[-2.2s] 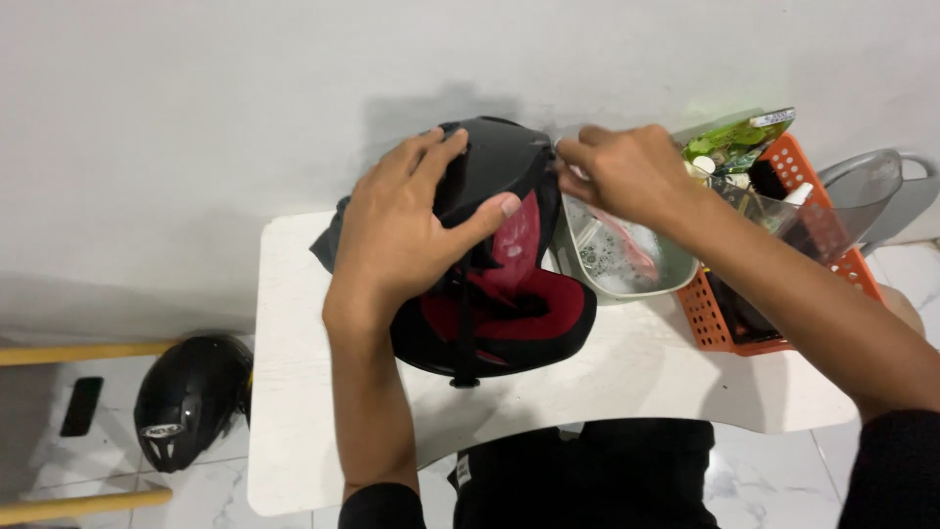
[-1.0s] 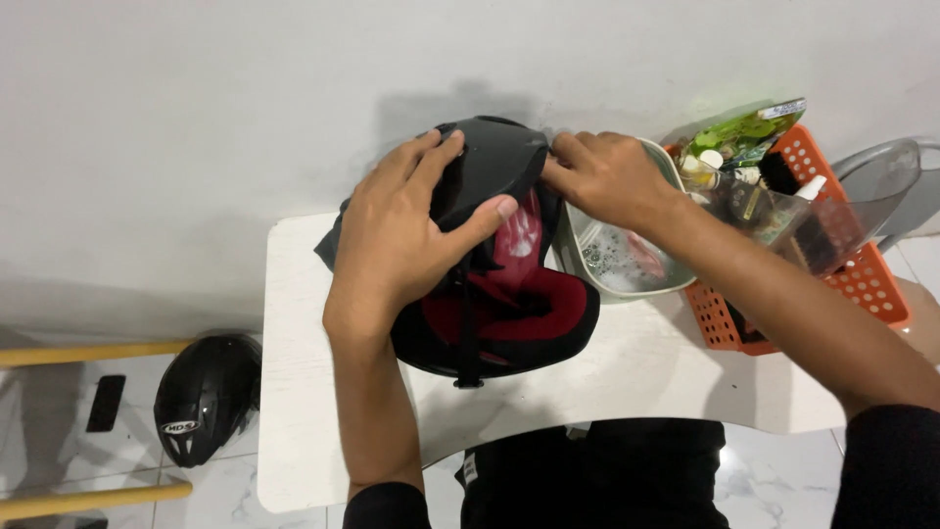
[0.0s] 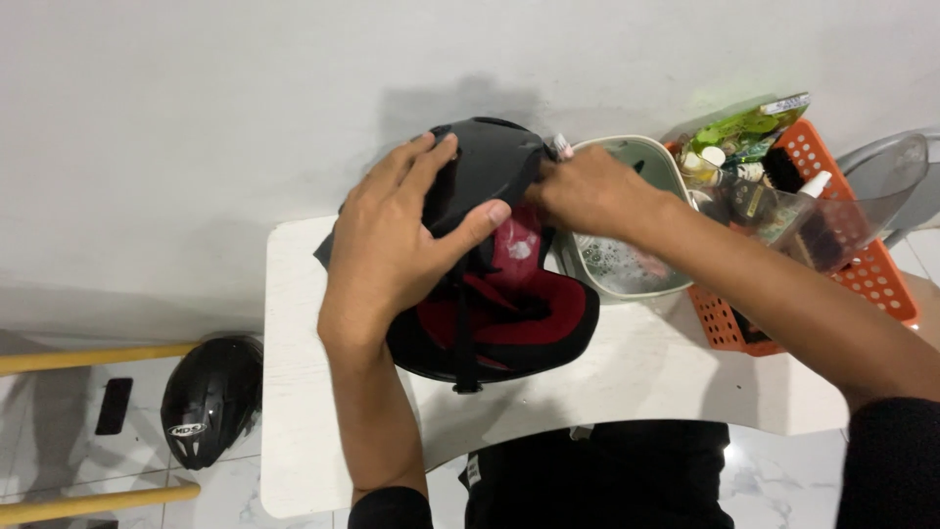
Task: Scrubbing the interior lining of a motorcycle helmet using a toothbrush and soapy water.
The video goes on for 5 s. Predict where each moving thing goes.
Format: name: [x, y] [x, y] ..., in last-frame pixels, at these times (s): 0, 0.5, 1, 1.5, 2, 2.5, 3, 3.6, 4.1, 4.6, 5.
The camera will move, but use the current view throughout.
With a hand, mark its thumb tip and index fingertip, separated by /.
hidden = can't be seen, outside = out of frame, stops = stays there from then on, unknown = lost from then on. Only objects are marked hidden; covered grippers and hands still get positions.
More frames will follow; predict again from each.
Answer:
clear-handled toothbrush: [538, 197] [549, 233] [536, 229] [552, 219] [550, 154] [556, 210] [526, 268] [580, 195] [626, 264] [635, 253] [666, 269]
right hand: [543, 205]/[533, 195] [568, 243]/[576, 244] [552, 230]/[543, 212] [571, 226]/[581, 233] [557, 158]/[567, 146] [573, 220]/[583, 227] [549, 271]/[557, 272] [618, 199]/[623, 203] [631, 266]/[629, 275] [646, 270]/[646, 274] [689, 268]/[699, 273]

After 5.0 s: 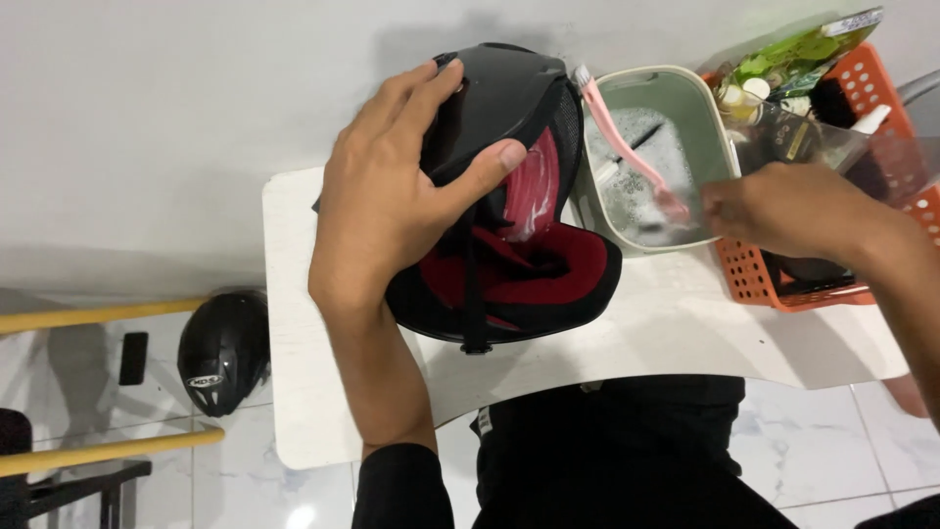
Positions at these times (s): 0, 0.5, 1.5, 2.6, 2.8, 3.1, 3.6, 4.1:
black helmet with red lining: [492, 195] [487, 199] [477, 208] [480, 208] stops
clear-handled toothbrush: [690, 225] [571, 227] [572, 190] [571, 119] [575, 131] [550, 197] [556, 160] [561, 162]
right hand: [717, 224]/[726, 229] [603, 227]/[602, 232] [592, 193]/[601, 201] [580, 114]/[592, 114] [582, 134]/[597, 137] [570, 199]/[580, 199] [560, 157]/[561, 131] [573, 169]/[585, 172]

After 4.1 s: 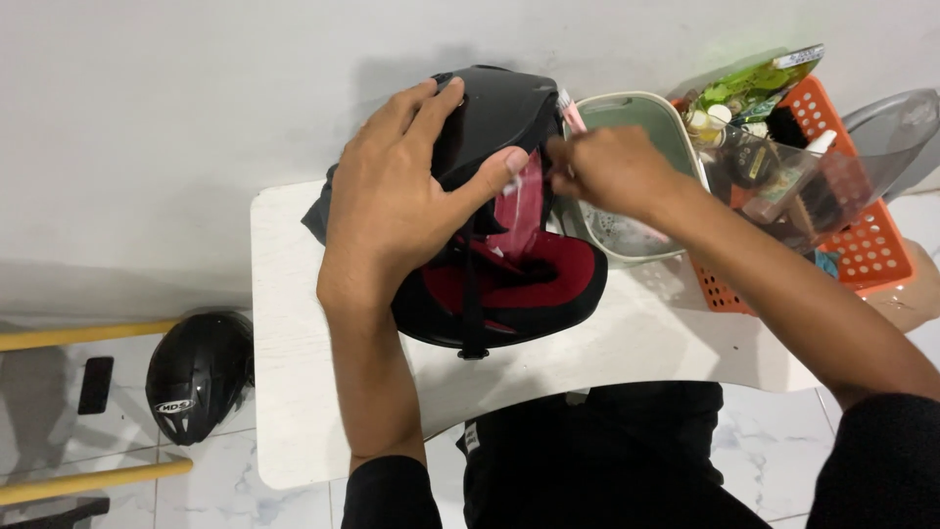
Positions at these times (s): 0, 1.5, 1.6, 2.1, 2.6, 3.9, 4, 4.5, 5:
black helmet with red lining: [483, 209] [480, 214] [480, 214] [481, 215] [484, 213] [500, 206] [502, 207] [497, 205] [486, 207]
clear-handled toothbrush: [548, 172] [554, 117] [544, 152] [546, 129] [545, 131] [675, 172] [648, 154] [636, 147] [663, 167]
right hand: [559, 178]/[570, 181] [560, 122]/[566, 125] [561, 158]/[575, 153] [553, 127]/[561, 138] [544, 132]/[552, 125] [701, 199]/[690, 190] [679, 178]/[666, 160] [681, 161]/[667, 161] [680, 179]/[697, 176]

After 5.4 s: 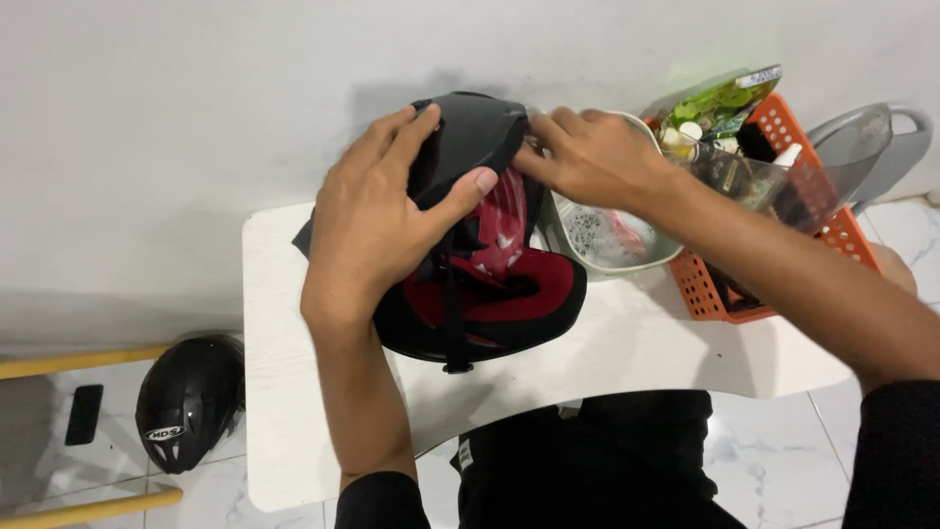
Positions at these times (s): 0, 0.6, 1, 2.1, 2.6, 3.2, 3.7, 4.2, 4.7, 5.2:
clear-handled toothbrush: [529, 143] [514, 202] [526, 240] [605, 162] [621, 180] [638, 166] [620, 187] [532, 133] [526, 144] [527, 146]
right hand: [537, 140]/[514, 138] [555, 206]/[518, 208] [549, 241]/[563, 244] [646, 183]/[609, 160] [649, 179]/[640, 173] [673, 186]/[661, 161] [646, 187]/[661, 187] [572, 130]/[550, 130] [539, 143]/[529, 137] [546, 140]/[539, 154]

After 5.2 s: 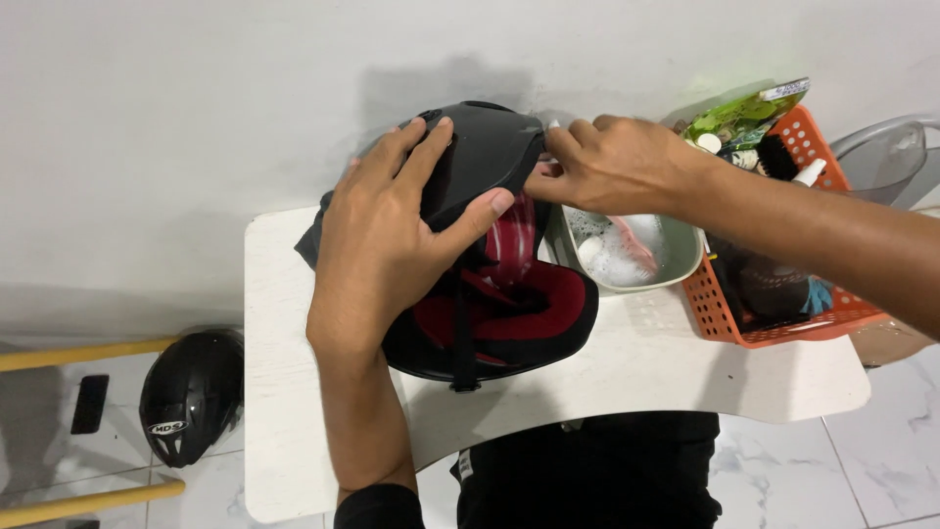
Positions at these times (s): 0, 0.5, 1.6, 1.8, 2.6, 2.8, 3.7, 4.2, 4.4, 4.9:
black helmet with red lining: [470, 242] [470, 244] [466, 245] [487, 241] [465, 231] [462, 229] [451, 241] [462, 238] [465, 240] [475, 240]
clear-handled toothbrush: [540, 159] [552, 170] [633, 194] [613, 214] [626, 231] [627, 224] [513, 267] [552, 253] [550, 250] [533, 203]
right hand: [561, 153]/[553, 168] [580, 176]/[528, 179] [663, 214]/[641, 215] [628, 243]/[624, 230] [626, 226]/[640, 223] [637, 234]/[663, 226] [538, 264]/[553, 263] [578, 251]/[595, 249] [577, 248]/[586, 251] [544, 196]/[550, 193]

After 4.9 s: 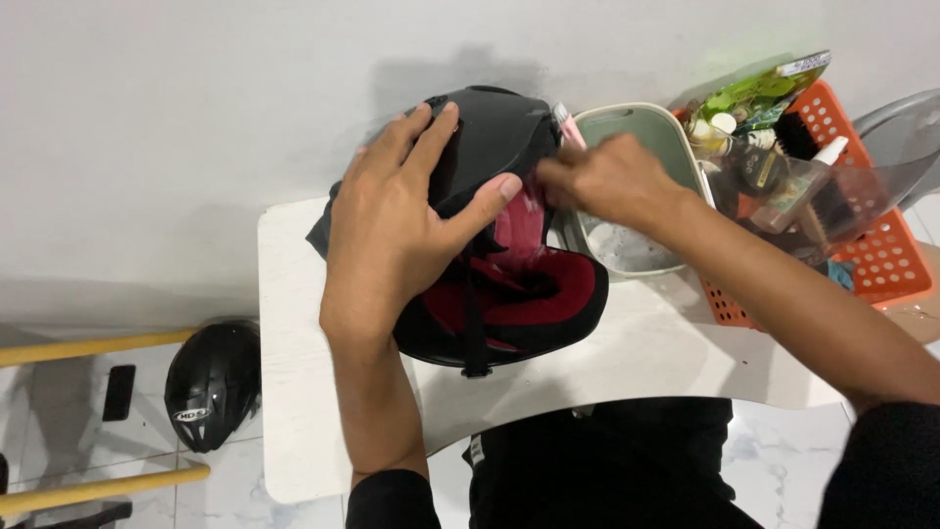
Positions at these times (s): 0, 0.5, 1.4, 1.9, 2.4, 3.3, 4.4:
black helmet with red lining: [479, 228] [471, 234] [473, 240] [472, 237] [470, 238] [471, 239] [453, 292]
clear-handled toothbrush: [539, 191] [540, 194] [549, 134] [552, 142] [514, 267] [548, 121] [621, 234]
left hand: [506, 183]/[447, 110] [506, 186]/[451, 114] [498, 178]/[451, 118] [498, 177]/[449, 112] [507, 185]/[457, 116] [501, 184]/[453, 117] [371, 241]/[349, 174]
right hand: [550, 184]/[556, 180] [565, 194]/[578, 192] [534, 137]/[549, 123] [567, 139]/[576, 133] [535, 262]/[551, 260] [547, 124]/[569, 125] [627, 276]/[605, 281]

